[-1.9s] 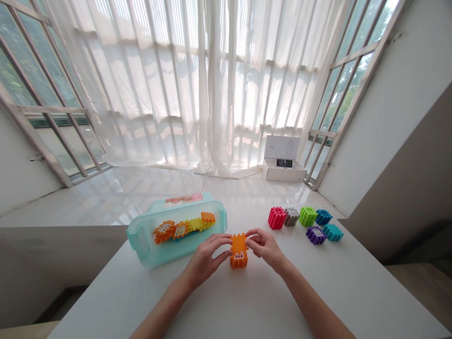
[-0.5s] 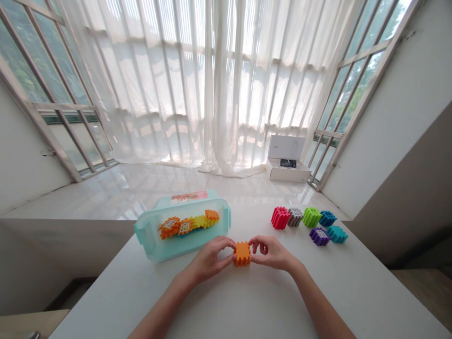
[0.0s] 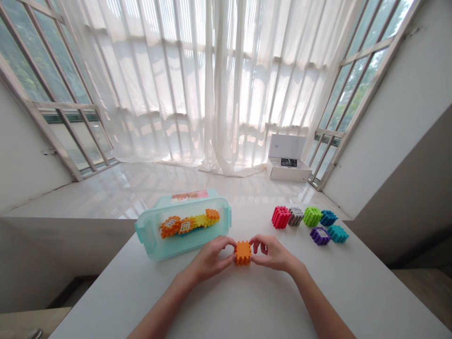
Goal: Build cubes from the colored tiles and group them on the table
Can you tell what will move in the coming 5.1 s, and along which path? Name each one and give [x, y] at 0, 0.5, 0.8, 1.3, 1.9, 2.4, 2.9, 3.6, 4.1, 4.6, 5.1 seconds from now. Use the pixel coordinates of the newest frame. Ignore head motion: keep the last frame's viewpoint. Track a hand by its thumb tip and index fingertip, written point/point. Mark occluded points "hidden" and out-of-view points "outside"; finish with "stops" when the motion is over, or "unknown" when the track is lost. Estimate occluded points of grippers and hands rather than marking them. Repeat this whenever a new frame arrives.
orange tile with white window: [186, 226] [186, 226] [188, 223] [193, 217] [242, 245] [249, 246] [249, 252] [242, 239] [242, 243] [243, 248] [243, 250]
left hand: [234, 257]/[239, 250] [215, 234]/[216, 233] [190, 231]/[189, 223] [197, 223]/[200, 218] [237, 262]/[248, 257] [238, 254]/[244, 247] [241, 259]/[243, 254] [234, 251]/[236, 241] [237, 253]/[237, 243] [236, 254]/[239, 249] [236, 255]/[239, 251]
right hand: [254, 259]/[250, 250] [252, 247]/[251, 238] [251, 245]/[250, 238] [253, 239]/[252, 237] [248, 241]/[245, 252] [254, 233]/[259, 248] [251, 236]/[259, 251] [252, 244]/[249, 235] [251, 250]/[247, 238] [254, 256]/[249, 246] [254, 258]/[248, 247]

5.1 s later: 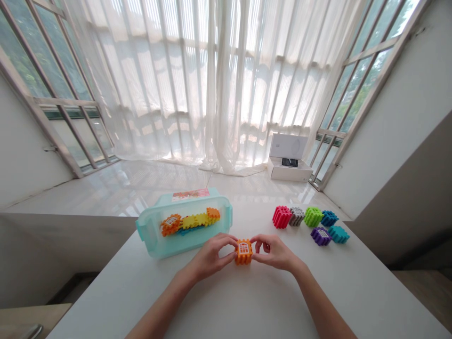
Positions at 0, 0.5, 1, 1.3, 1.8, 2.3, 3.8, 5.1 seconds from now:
plain orange tile: [213, 212] [213, 212] [213, 212] [213, 212] [213, 214] [204, 220] [235, 239] [243, 246]
left hand: [236, 254]/[239, 250] [236, 255]/[240, 251] [210, 227]/[216, 224] [208, 229]/[215, 220] [207, 229]/[216, 220] [205, 226]/[211, 223] [231, 235]/[227, 229] [237, 251]/[240, 242]
right hand: [254, 257]/[249, 247] [254, 257]/[249, 247] [254, 238]/[252, 233] [253, 238]/[251, 234] [254, 238]/[251, 235] [254, 239]/[251, 235] [249, 248]/[247, 233] [254, 255]/[249, 244]

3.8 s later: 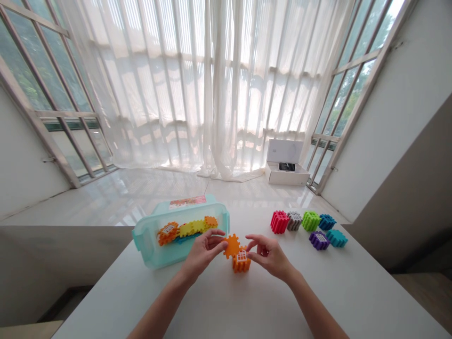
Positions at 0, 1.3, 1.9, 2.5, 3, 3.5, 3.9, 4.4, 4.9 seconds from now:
plain orange tile: [232, 246] [241, 253] stops
orange tile with white window: [168, 230] [168, 230] [168, 230] [168, 230] [168, 230] [174, 226] [191, 229] [219, 235] [224, 237]
left hand: [229, 242]/[225, 236] [235, 259]/[238, 249] [235, 260]/[238, 252] [235, 260]/[238, 254] [212, 235]/[213, 233] [191, 236]/[183, 226] [188, 230]/[189, 218] [212, 238]/[216, 234] [216, 242]/[220, 239]
right hand: [247, 254]/[245, 239] [253, 261]/[247, 251] [253, 263]/[248, 252] [254, 264]/[248, 253] [254, 248]/[251, 242] [252, 248]/[250, 245] [252, 246]/[251, 245] [257, 238]/[256, 240] [254, 244]/[253, 244]

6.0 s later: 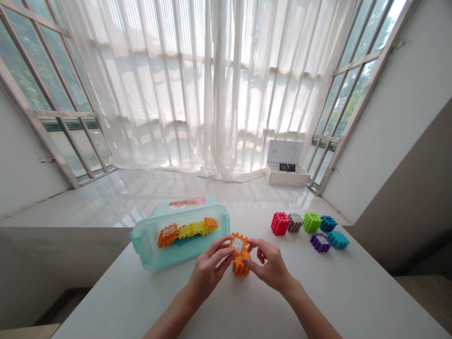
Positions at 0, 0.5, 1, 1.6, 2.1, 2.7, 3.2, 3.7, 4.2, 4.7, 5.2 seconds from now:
orange tile with white window: [239, 244] [242, 244] [240, 251] [241, 257] [240, 258] [240, 259] stops
orange tile with white window: [168, 231] [168, 231] [168, 231] [168, 231] [168, 231] [168, 231] [168, 231] [181, 223] [229, 241] [245, 252] [247, 257]
left hand: [230, 255]/[235, 251] [229, 250]/[233, 243] [233, 255]/[235, 249] [234, 260]/[237, 255] [234, 263]/[237, 257] [235, 264]/[238, 258] [201, 234]/[201, 233] [189, 233]/[185, 221] [220, 251]/[227, 244] [229, 261]/[242, 254] [236, 263]/[243, 256]
right hand: [245, 260]/[246, 244] [252, 256]/[251, 241] [252, 259]/[249, 246] [254, 263]/[249, 253] [254, 264]/[249, 254] [254, 266]/[250, 255] [255, 250]/[253, 244] [254, 250]/[252, 245] [248, 256]/[248, 259] [252, 247]/[255, 262] [252, 246]/[257, 262]

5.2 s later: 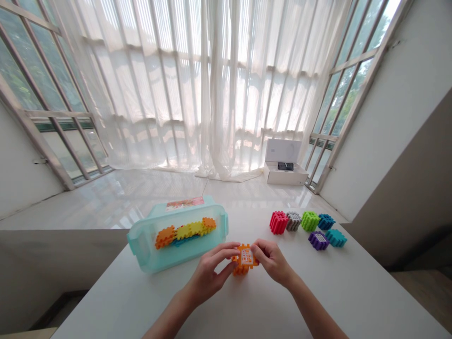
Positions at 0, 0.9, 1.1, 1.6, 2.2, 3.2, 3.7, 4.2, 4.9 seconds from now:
orange tile with white window: [246, 256] [241, 249] [241, 248] [241, 248] [241, 250] [241, 255] stops
left hand: [235, 263]/[241, 255] [231, 256]/[236, 249] [232, 256]/[236, 249] [232, 254]/[235, 247] [233, 254]/[235, 247] [234, 262]/[237, 257] [232, 268]/[235, 247] [234, 265]/[236, 248] [232, 264]/[236, 246]
right hand: [251, 245]/[256, 261] [249, 257]/[246, 241] [250, 257]/[246, 241] [249, 254]/[247, 242] [249, 255]/[247, 243] [251, 264]/[248, 251] [252, 267]/[246, 255] stops

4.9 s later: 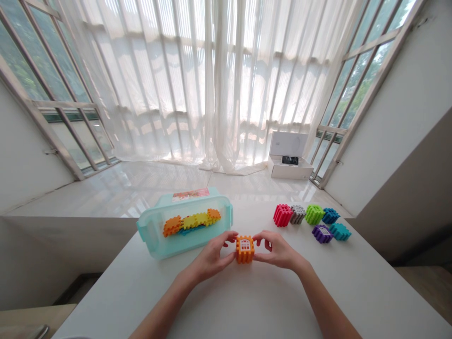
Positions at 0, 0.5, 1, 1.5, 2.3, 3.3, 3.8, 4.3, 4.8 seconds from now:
plain orange tile: [214, 214] [214, 214] [215, 214] [212, 223] [244, 238] [245, 234] [244, 234] [245, 239] [245, 243]
left hand: [236, 253]/[240, 236] [212, 230]/[218, 225] [212, 228]/[218, 218] [209, 226]/[215, 218] [232, 252]/[240, 247] [236, 241]/[241, 236] [236, 240]/[238, 233] [236, 243]/[238, 233] [237, 248]/[240, 242]
right hand: [254, 257]/[251, 243] [264, 235]/[259, 231] [257, 235]/[253, 234] [258, 231]/[256, 232] [248, 252]/[250, 236] [253, 242]/[251, 228] [253, 240]/[250, 231] [253, 244]/[252, 240] [254, 250]/[252, 245]

